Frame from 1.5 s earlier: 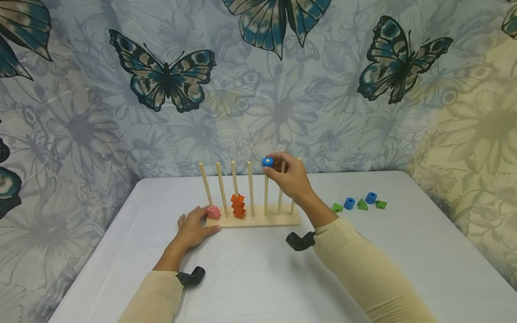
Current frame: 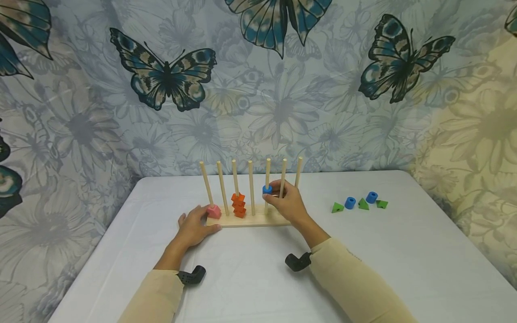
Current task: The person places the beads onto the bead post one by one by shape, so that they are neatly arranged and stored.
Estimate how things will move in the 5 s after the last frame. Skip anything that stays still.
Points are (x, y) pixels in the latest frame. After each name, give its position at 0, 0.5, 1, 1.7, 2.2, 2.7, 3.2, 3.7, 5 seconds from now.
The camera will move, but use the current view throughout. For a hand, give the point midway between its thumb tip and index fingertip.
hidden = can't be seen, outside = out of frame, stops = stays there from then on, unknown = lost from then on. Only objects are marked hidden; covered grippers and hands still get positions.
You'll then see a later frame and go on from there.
blue cylinder bead: (267, 190) (267, 199) (267, 204) (266, 211) stops
right hand: (273, 192) (273, 201) (273, 206) (274, 205) (285, 189) (320, 180) (363, 171) (363, 186) (360, 200)

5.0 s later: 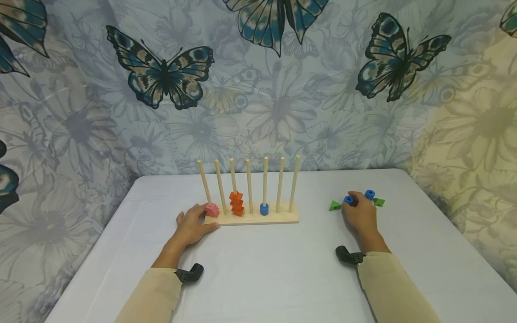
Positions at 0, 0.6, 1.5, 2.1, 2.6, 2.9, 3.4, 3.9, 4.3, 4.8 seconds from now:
blue cylinder bead: (348, 201) (352, 194) (338, 160) (299, 144) (277, 144) (269, 149) (266, 154) (266, 158) (266, 163) (265, 170)
right hand: (357, 198) (358, 191) (343, 159) (303, 143) (281, 144) (273, 148) (270, 153) (270, 157) (272, 160) (271, 171)

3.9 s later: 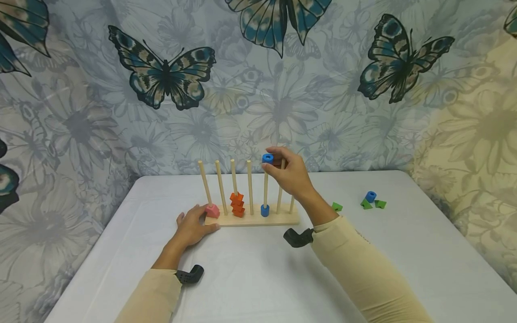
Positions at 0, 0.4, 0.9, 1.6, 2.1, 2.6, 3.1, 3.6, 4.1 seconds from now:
blue cylinder bead: (267, 159) (267, 164) (266, 171) (266, 184) (265, 193) (265, 199) stops
right hand: (271, 158) (273, 162) (272, 172) (272, 185) (271, 193) (271, 199) (275, 199) (296, 187) (359, 161)

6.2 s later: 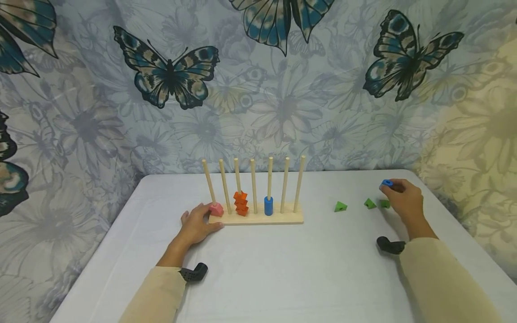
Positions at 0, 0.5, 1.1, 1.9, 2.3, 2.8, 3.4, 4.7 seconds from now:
blue cylinder bead: (386, 184) (383, 163) (360, 156) (313, 150) (294, 147) (278, 147) (271, 152) (270, 174)
right hand: (393, 184) (391, 162) (368, 156) (318, 151) (299, 147) (282, 147) (275, 153) (276, 175)

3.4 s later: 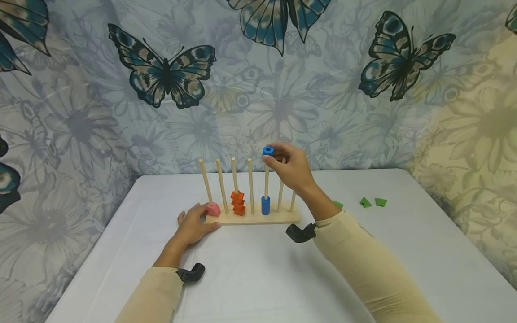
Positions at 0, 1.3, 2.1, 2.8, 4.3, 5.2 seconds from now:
blue cylinder bead: (268, 152) (267, 174) (267, 189) (266, 193) stops
right hand: (272, 153) (273, 175) (273, 190) (282, 186) (345, 194) (340, 204)

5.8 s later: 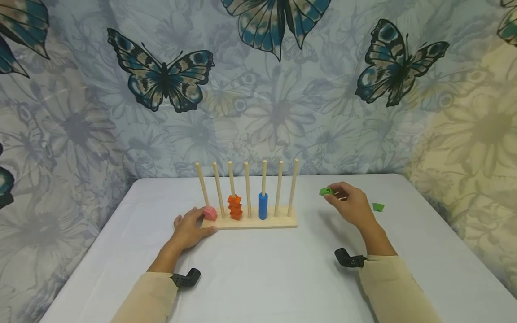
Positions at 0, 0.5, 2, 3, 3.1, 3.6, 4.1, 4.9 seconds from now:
green triangle bead: (326, 192) (321, 167) (296, 166) (292, 187) (292, 189) (290, 202) (288, 210) (288, 214)
right hand: (335, 193) (330, 168) (303, 165) (299, 186) (298, 189) (297, 203) (296, 210) (323, 188)

